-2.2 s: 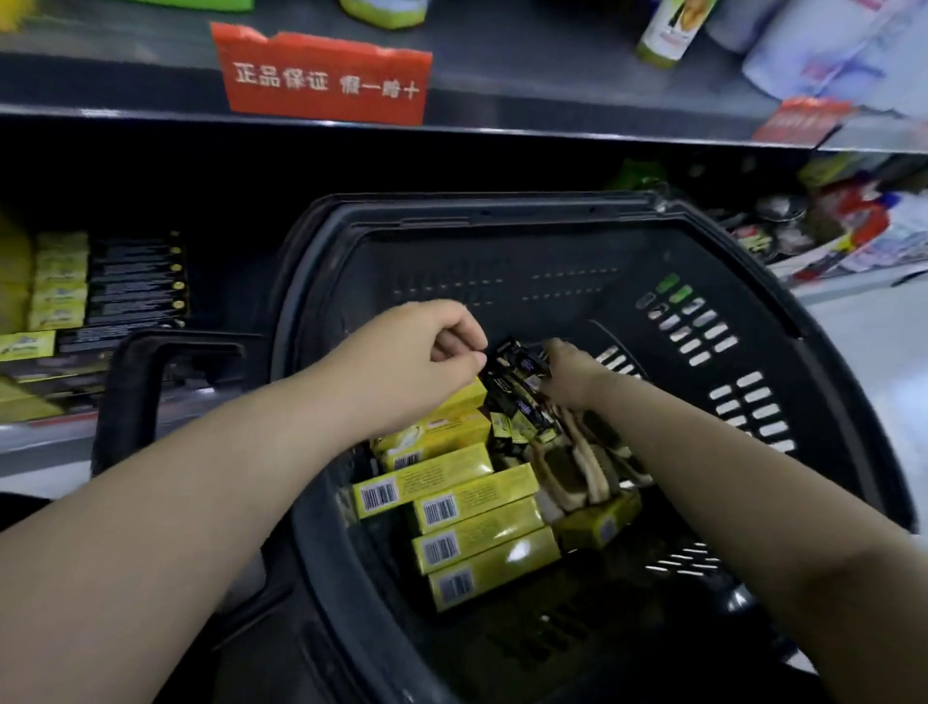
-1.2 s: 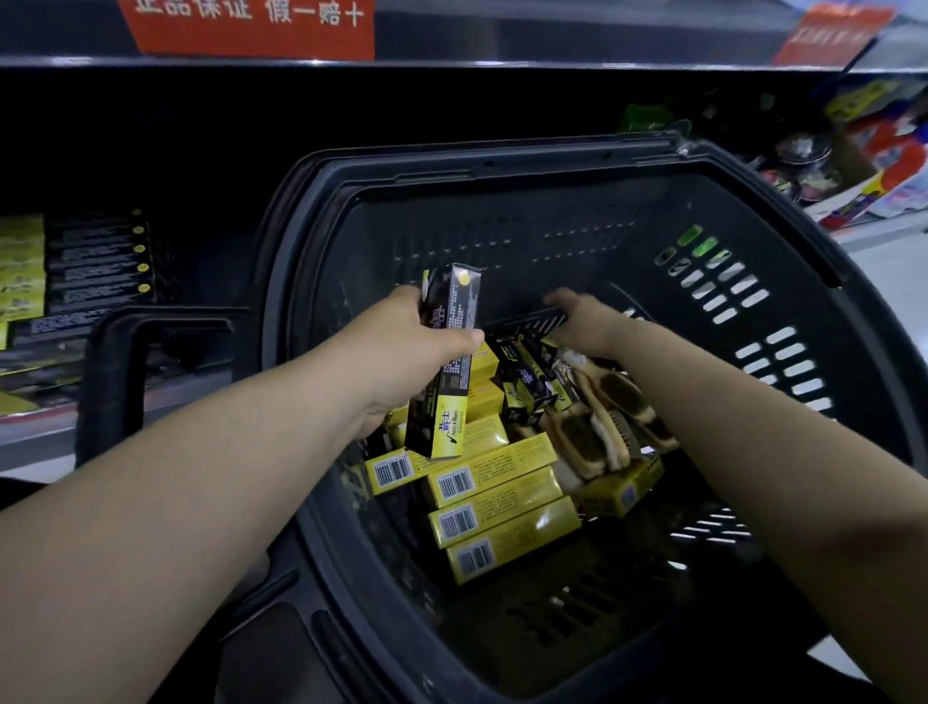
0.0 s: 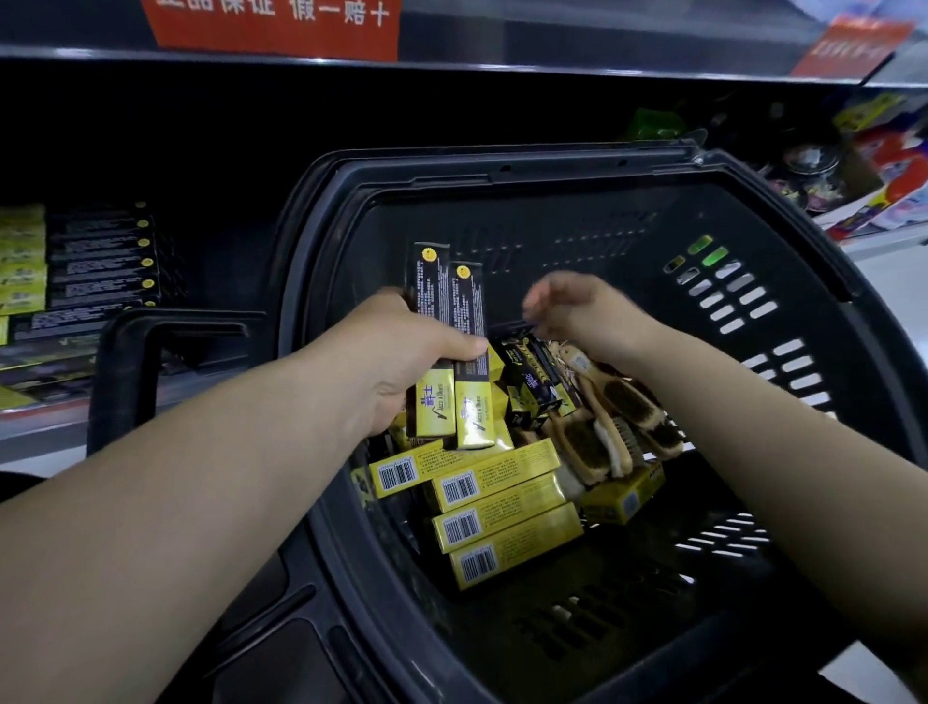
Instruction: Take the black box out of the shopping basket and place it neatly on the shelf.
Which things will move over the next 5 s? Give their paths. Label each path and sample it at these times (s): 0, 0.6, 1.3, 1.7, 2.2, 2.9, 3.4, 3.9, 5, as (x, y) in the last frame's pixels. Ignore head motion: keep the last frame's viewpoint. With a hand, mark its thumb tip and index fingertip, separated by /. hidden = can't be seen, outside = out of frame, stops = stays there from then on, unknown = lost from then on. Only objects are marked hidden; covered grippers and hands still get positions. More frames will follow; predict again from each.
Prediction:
black box with yellow end: (431, 341) (449, 331) (147, 302) outside outside outside outside outside outside
black box with yellow end: (471, 356) (488, 355) (141, 341) outside outside outside outside outside (60, 321)
black box with yellow end: hidden (545, 370) (302, 293) outside (60, 216) (70, 302) (70, 298) hidden (64, 294)
left hand: (490, 359)/(462, 317) (508, 331)/(480, 303) (188, 245)/(220, 235) outside outside outside outside outside outside
right hand: (544, 315)/(526, 312) (527, 372)/(530, 375) (229, 290)/(267, 288) outside (29, 165)/(101, 185) (129, 343)/(91, 273) (113, 342)/(73, 267) outside (94, 315)/(111, 258)

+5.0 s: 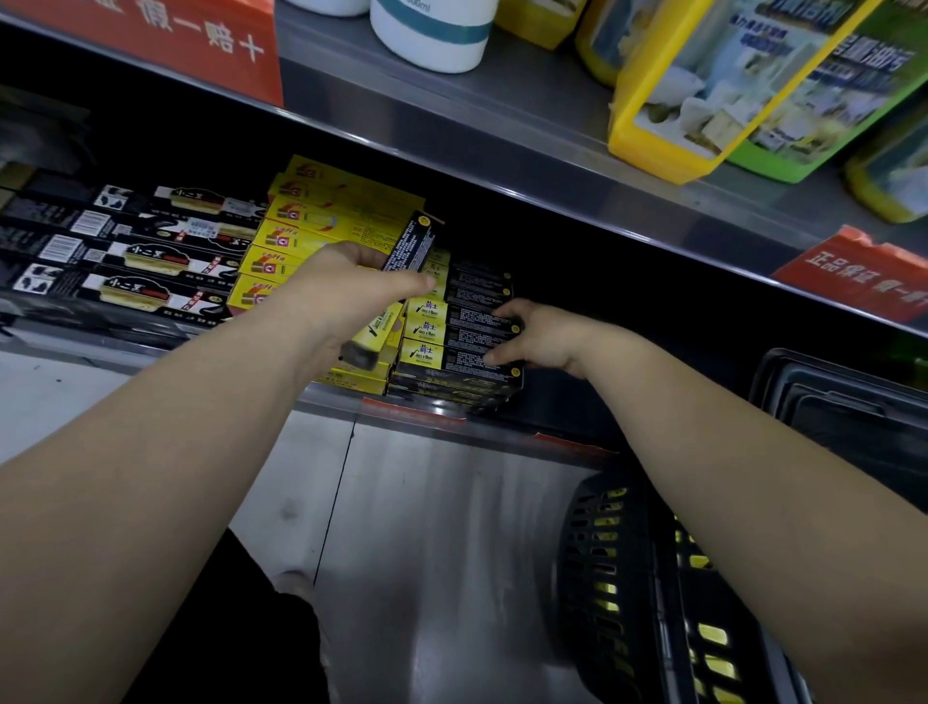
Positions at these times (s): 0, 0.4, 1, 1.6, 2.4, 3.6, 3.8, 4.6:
black box with yellow end: (394, 287) (423, 310) (469, 280) (470, 298) stops
black box with yellow end: hidden hidden hidden hidden hidden (781, 566) (843, 518) (823, 526)
left hand: (435, 264)/(388, 247) (444, 288)/(407, 268) (416, 290)/(412, 281) (448, 310)/(448, 296) outside (869, 585)/(833, 546) (890, 534)/(774, 477) (868, 541)/(808, 497)
right hand: (481, 363)/(488, 316) (465, 351)/(472, 248) (500, 296)/(493, 268) (477, 328)/(492, 279) (827, 579)/(814, 583) (768, 576)/(764, 578) (839, 550)/(841, 543) (752, 564)/(763, 573)

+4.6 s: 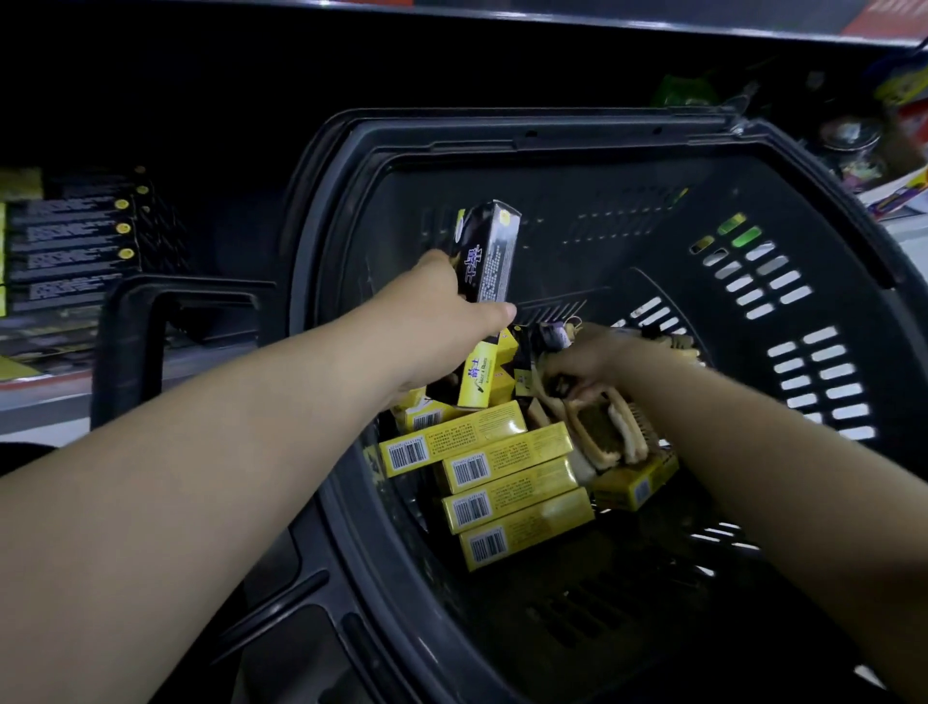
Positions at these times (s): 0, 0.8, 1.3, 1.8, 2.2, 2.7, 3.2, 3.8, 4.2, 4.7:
black box with yellow end: (486, 302) (477, 283) (481, 271) (361, 254) outside outside outside outside outside outside
black box with yellow end: (554, 345) (501, 312) (517, 299) (429, 287) outside outside outside outside (42, 119) (52, 166)
black box with yellow end: hidden (534, 362) (552, 333) (503, 285) (69, 294) outside (67, 188) (52, 187) (41, 187) (41, 187)
left hand: (514, 296)/(477, 278) (513, 298)/(494, 256) (523, 267)/(500, 244) (426, 231)/(423, 209) outside outside outside outside outside outside
right hand: (541, 371)/(553, 375) (534, 349)/(548, 368) (556, 353)/(562, 349) (476, 213)/(440, 256) outside/(28, 165) (2, 123)/(28, 148) (73, 189)/(85, 169) outside (48, 73)/(108, 75) (76, 162)/(97, 153)

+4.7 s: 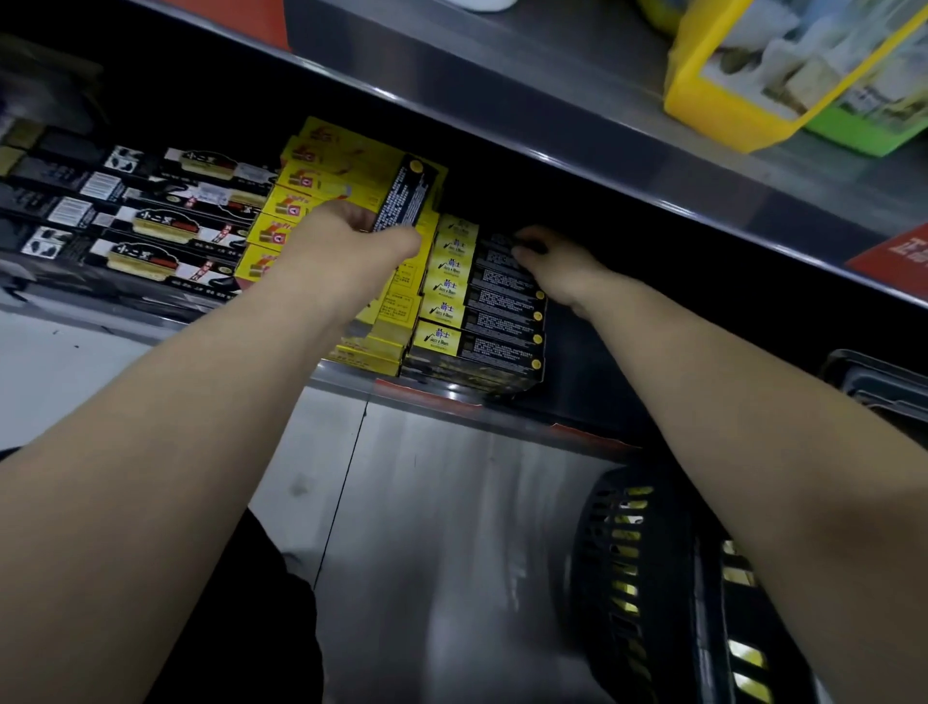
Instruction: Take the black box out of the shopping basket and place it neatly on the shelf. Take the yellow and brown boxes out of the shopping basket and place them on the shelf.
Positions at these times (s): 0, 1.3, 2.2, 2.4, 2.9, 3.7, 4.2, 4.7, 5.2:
black box with yellow end: (396, 225) (494, 223) (512, 234) stops
yellow box with barcode: (791, 663) (791, 663) (791, 663) (791, 663) (700, 609) outside outside outside outside
yellow box with barcode: (777, 678) (777, 678) (777, 678) (777, 678) (777, 678) (777, 678) (777, 678) (724, 650) (926, 628)
left hand: (410, 221)/(377, 200) (454, 308)/(439, 256) outside outside outside outside outside outside/(889, 506) outside/(879, 488)
right hand: (513, 244)/(513, 235) (516, 237)/(517, 208) (919, 699)/(905, 679) (822, 670)/(792, 623) (736, 613)/(702, 557) outside outside (737, 698)/(701, 601) (887, 652)/(879, 593)

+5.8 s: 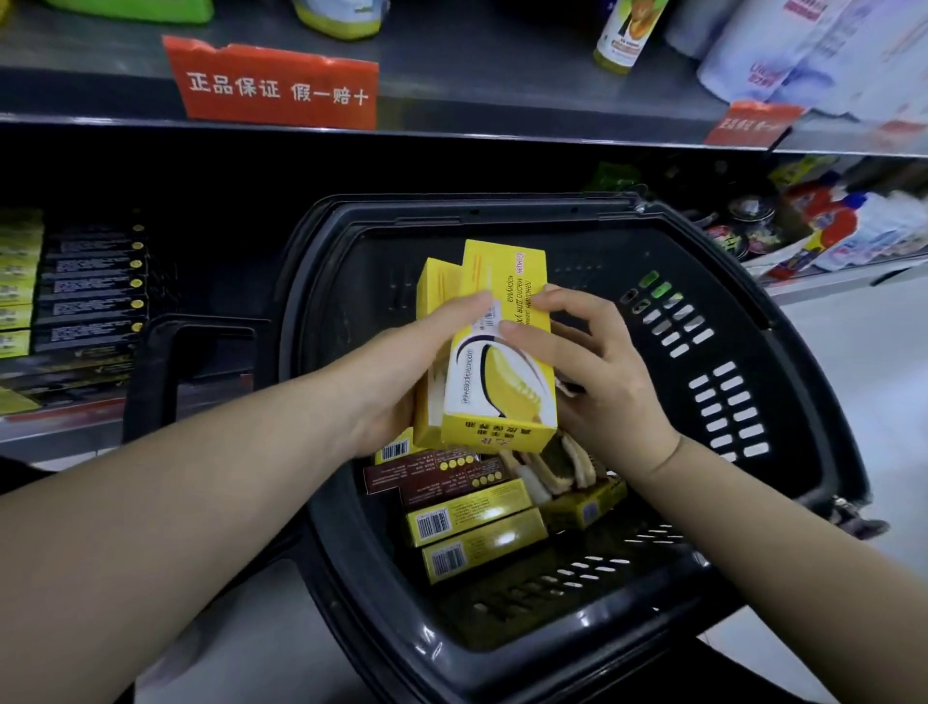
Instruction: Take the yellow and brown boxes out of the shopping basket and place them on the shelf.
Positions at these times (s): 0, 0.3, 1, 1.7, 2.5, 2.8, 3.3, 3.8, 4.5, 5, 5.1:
yellow box with barcode: (435, 348) (429, 320) (457, 295) (472, 244) (142, 250) (100, 291) outside outside outside outside outside
yellow box with barcode: (500, 348) (490, 342) (517, 332) (551, 261) (250, 264) (234, 323) outside outside outside (213, 222) (254, 240)
yellow box with barcode: (468, 511) (468, 511) (466, 524) (612, 338) (321, 300) (299, 270) (156, 284) (198, 314) (121, 310) stops
left hand: (492, 295)/(510, 333) (494, 311)/(437, 323) (529, 304)/(449, 304) (553, 237)/(531, 266) (272, 227)/(297, 285) (246, 284)/(292, 324) outside/(54, 313) outside outside outside/(1, 281) outside
right hand: (510, 365)/(508, 316) (533, 355)/(516, 336) (488, 534)/(447, 492) (590, 365)/(583, 305) (374, 343)/(410, 306) (356, 300)/(342, 203) (236, 277)/(255, 273) (255, 335)/(259, 300) (147, 286)/(149, 293) (214, 205)/(244, 218) (248, 233)/(278, 208)

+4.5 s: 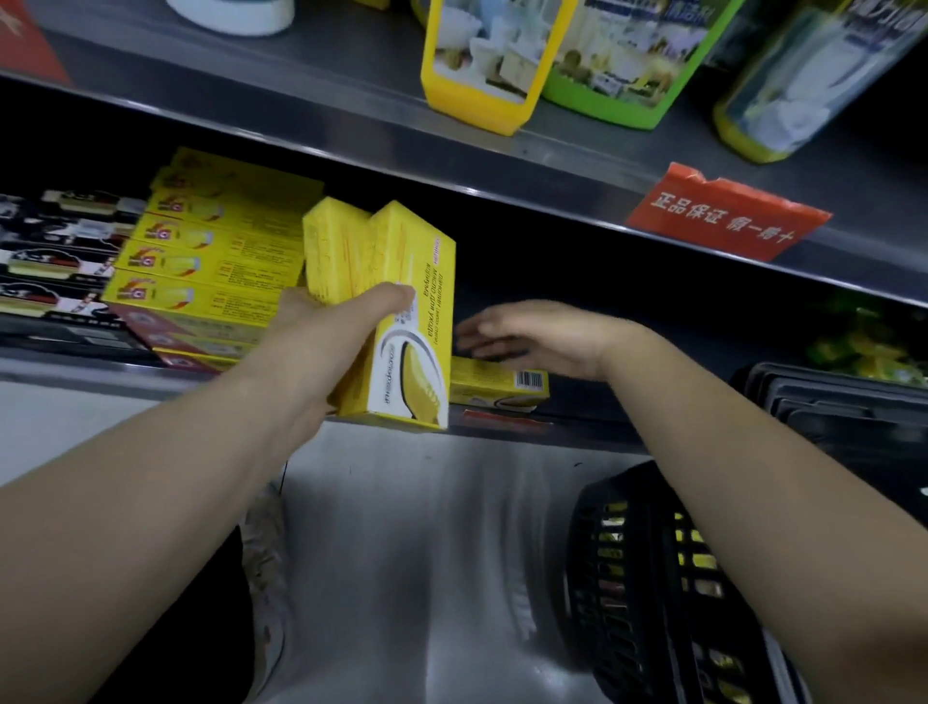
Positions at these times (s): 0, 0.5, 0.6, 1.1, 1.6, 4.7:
yellow box with barcode: (338, 283) (385, 313) (376, 312) (378, 319) (416, 325) (632, 385)
yellow box with barcode: (406, 316) (532, 287) (543, 303) (483, 347) (507, 356) (507, 356)
left hand: (405, 277)/(349, 290) (376, 279)/(365, 298) (364, 278)/(348, 291) (371, 287)/(355, 296) (414, 308)/(414, 317) (869, 555)/(881, 537)
right hand: (468, 333)/(452, 331) (532, 268)/(532, 276) (534, 292)/(554, 270) (491, 384)/(508, 315) (459, 292)/(446, 307) (771, 685)/(722, 590)

